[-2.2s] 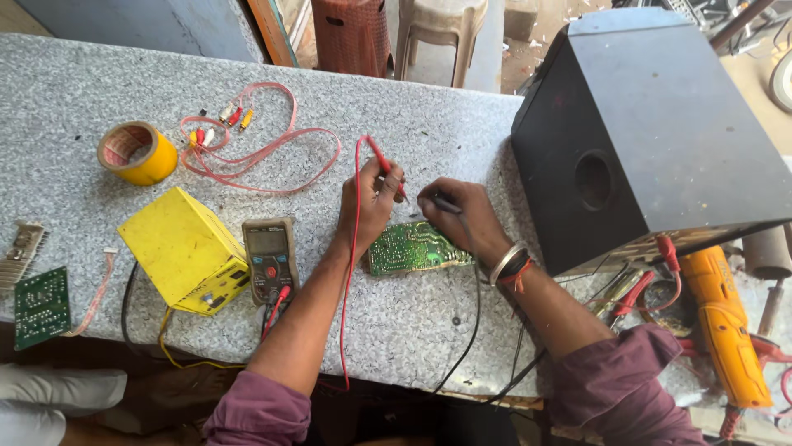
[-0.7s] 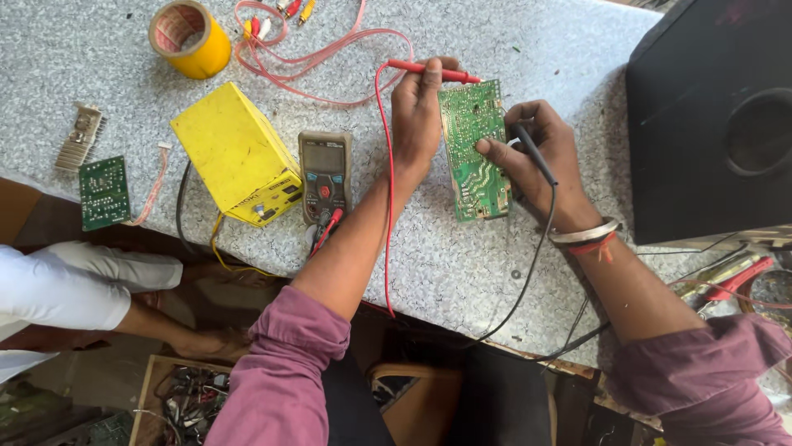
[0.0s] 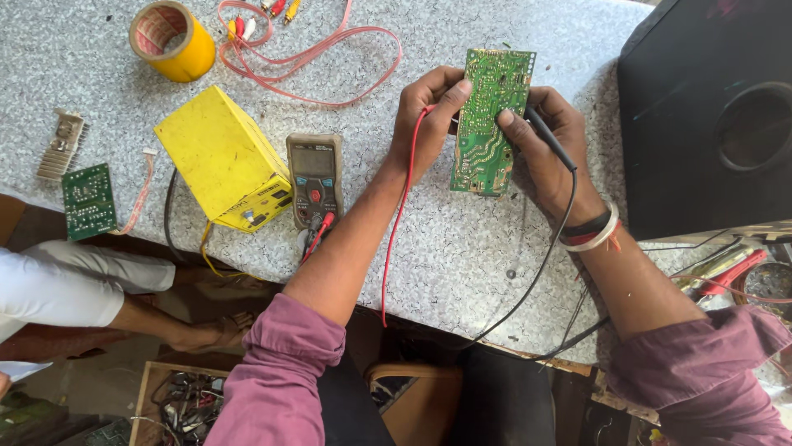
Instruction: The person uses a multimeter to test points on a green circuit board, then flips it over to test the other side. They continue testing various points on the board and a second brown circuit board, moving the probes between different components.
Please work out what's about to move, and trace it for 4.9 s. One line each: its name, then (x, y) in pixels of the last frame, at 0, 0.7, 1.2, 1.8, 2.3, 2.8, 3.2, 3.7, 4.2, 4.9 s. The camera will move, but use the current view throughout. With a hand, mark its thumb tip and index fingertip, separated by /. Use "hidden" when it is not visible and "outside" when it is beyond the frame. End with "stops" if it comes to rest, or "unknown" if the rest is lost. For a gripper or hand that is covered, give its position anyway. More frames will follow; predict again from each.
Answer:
long green circuit board: (491, 121) (490, 128) (489, 134) (495, 136) (482, 106) (476, 118) (468, 123) (477, 138) (482, 165) (470, 175)
red multimeter probe: (428, 110) (424, 114) (419, 116) (428, 119) (417, 115) (415, 116) (424, 113) (433, 121) (442, 127) (455, 114)
black multimeter probe: (549, 138) (549, 143) (544, 147) (584, 141) (557, 142) (548, 147) (538, 153) (560, 148) (536, 155) (533, 149)
left hand: (464, 87)/(477, 88) (460, 98)/(472, 98) (457, 96)/(467, 108) (459, 103)/(469, 116) (448, 76)/(465, 76) (449, 75)/(457, 91) (465, 79)/(462, 101) (474, 93)/(464, 122) (480, 97)/(470, 116) (401, 83)/(470, 98)
right hand: (502, 116)/(503, 104) (500, 120)/(499, 111) (500, 122)/(503, 109) (589, 104)/(539, 84) (511, 117)/(515, 102) (508, 121)/(523, 102) (496, 132)/(510, 109) (534, 110)/(550, 70) (497, 117)/(506, 85) (486, 121)/(495, 93)

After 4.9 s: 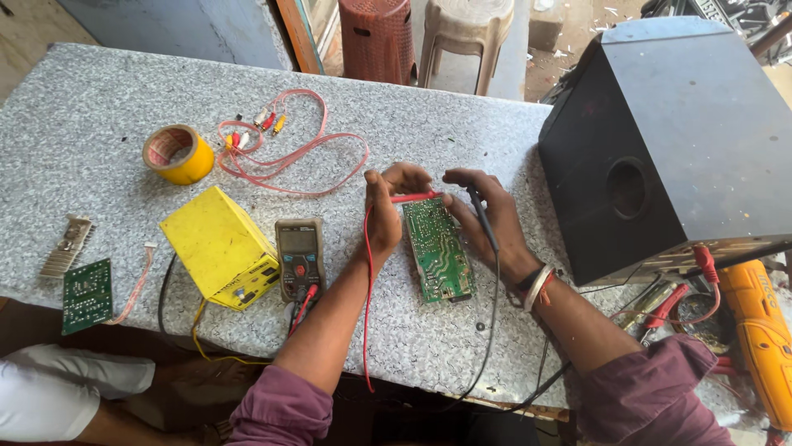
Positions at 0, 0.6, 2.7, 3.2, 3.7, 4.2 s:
red multimeter probe: (415, 197) (411, 185) (426, 209) (419, 216) (393, 211) (378, 226)
black multimeter probe: (484, 221) (490, 235) hidden hidden (475, 226) (462, 237)
left hand: (365, 176)/(427, 183) (432, 183)/(440, 194) (461, 196)/(456, 202) (458, 213)/(450, 223) (431, 202)/(430, 210) (420, 210)/(416, 221)
right hand: (440, 201)/(445, 178) (442, 206)/(448, 200) (419, 186)/(425, 188) (438, 201)/(445, 200) (437, 207)/(437, 200) (427, 222)/(424, 214)

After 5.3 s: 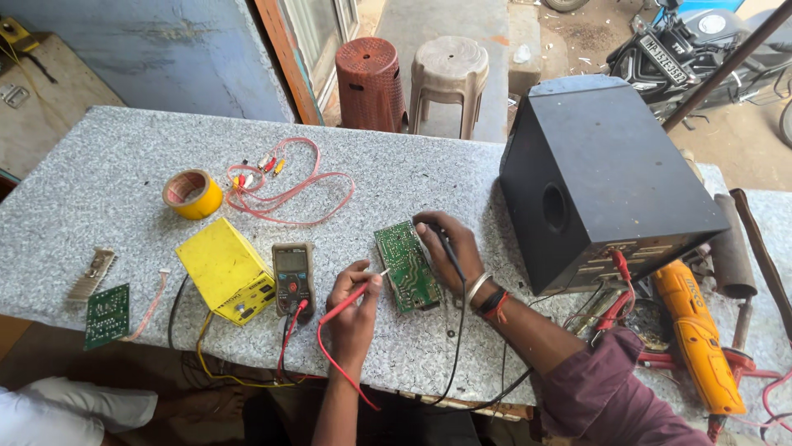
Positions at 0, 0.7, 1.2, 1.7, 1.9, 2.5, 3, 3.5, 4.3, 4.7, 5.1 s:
long green circuit board: (407, 266) (391, 298) (400, 306) (414, 310) stops
red multimeter probe: (350, 300) (346, 316) (348, 320) (361, 321) (365, 324) stops
black multimeter probe: (450, 255) (440, 269) (453, 259) (450, 267) (438, 280) (436, 297) (436, 300) (435, 292) (423, 315) (420, 311) (439, 280)
left hand: (379, 280)/(374, 279) (372, 291)/(367, 292) (376, 296)/(372, 294) (385, 301)/(375, 297) (390, 304)/(380, 299) stops
right hand: (417, 227)/(414, 220) (401, 258)/(392, 262) (425, 239)/(401, 271) (410, 263)/(411, 265) (398, 277)/(392, 268) (409, 291)/(396, 276) (413, 295)/(396, 278) (406, 288)/(397, 275) (403, 293)/(397, 283) (405, 288)/(400, 279) (403, 259)/(411, 254)

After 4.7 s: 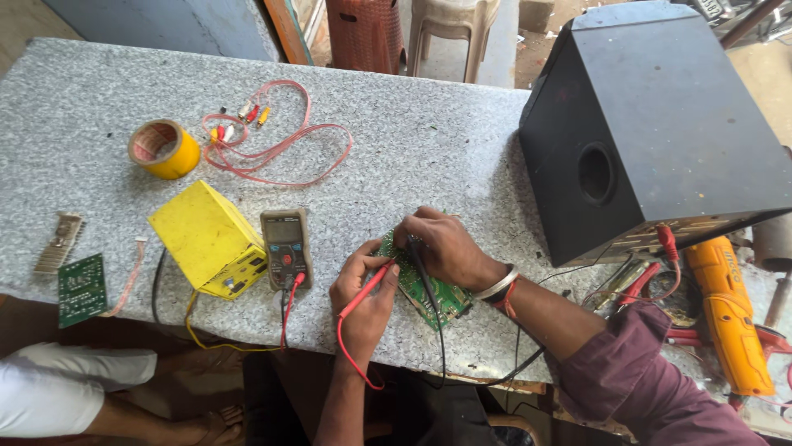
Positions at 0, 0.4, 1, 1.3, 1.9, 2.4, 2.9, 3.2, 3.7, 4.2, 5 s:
black multimeter probe: (422, 273) (444, 240) (447, 244) (459, 242) (461, 239) (467, 228) (460, 230) (458, 231) (458, 231) (452, 236) (450, 242)
right hand: (406, 248)/(401, 238) (405, 217)/(413, 211) (402, 233)/(404, 221) (418, 218)/(393, 211) (416, 231)/(415, 228) (419, 229)/(417, 231) (412, 237)/(407, 237) (413, 237)/(407, 237) (411, 238)/(406, 240) (409, 236)/(404, 231) (406, 237)/(403, 230)

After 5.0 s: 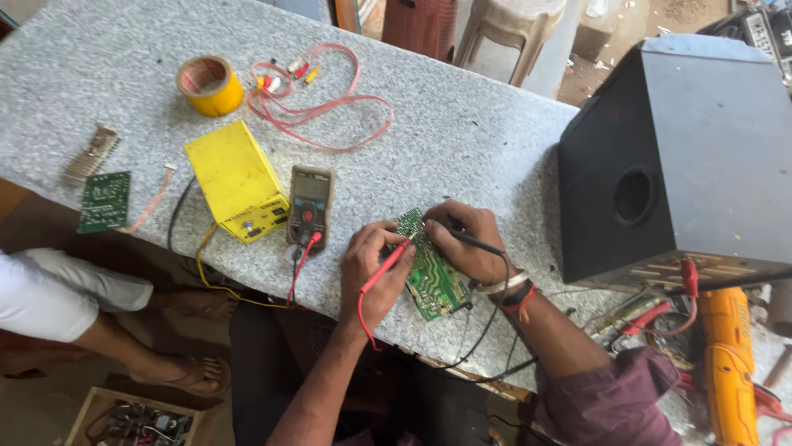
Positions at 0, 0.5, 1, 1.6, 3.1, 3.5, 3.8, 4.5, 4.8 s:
red multimeter probe: (386, 265) (388, 265) (388, 270) (386, 271) (367, 269) (368, 270) (369, 267) (379, 268) (381, 270)
black multimeter probe: (471, 240) (469, 244) (468, 244) (469, 246) (488, 223) stops
left hand: (412, 250)/(401, 242) (416, 250)/(401, 242) (413, 252)/(402, 243) (411, 254)/(402, 243) (394, 251)/(386, 247) (397, 251)/(390, 249) (403, 250)/(394, 247) (409, 255)/(400, 251) (410, 256)/(400, 249)
right hand: (429, 226)/(427, 219) (426, 229)/(425, 223) (426, 230)/(426, 223) (425, 231)/(425, 225) (438, 225)/(435, 231) (443, 220)/(444, 237) stops

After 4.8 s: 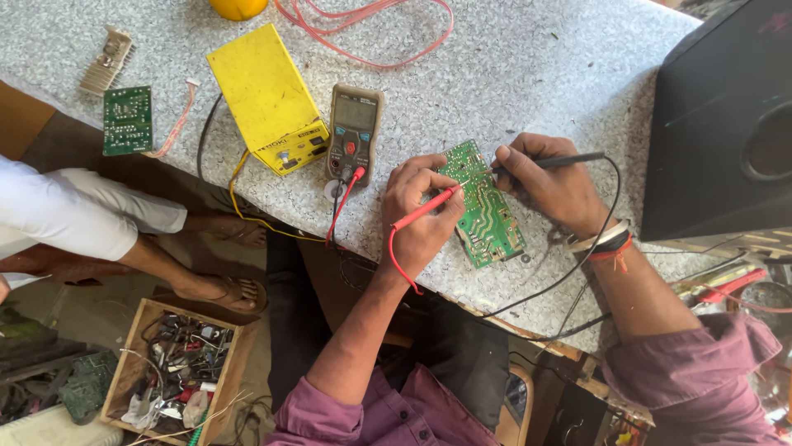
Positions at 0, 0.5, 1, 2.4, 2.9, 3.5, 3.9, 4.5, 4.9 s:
black multimeter probe: (562, 161) (560, 159) (555, 159) (556, 160) (551, 165) (553, 161) (544, 160) (548, 155) (552, 155)

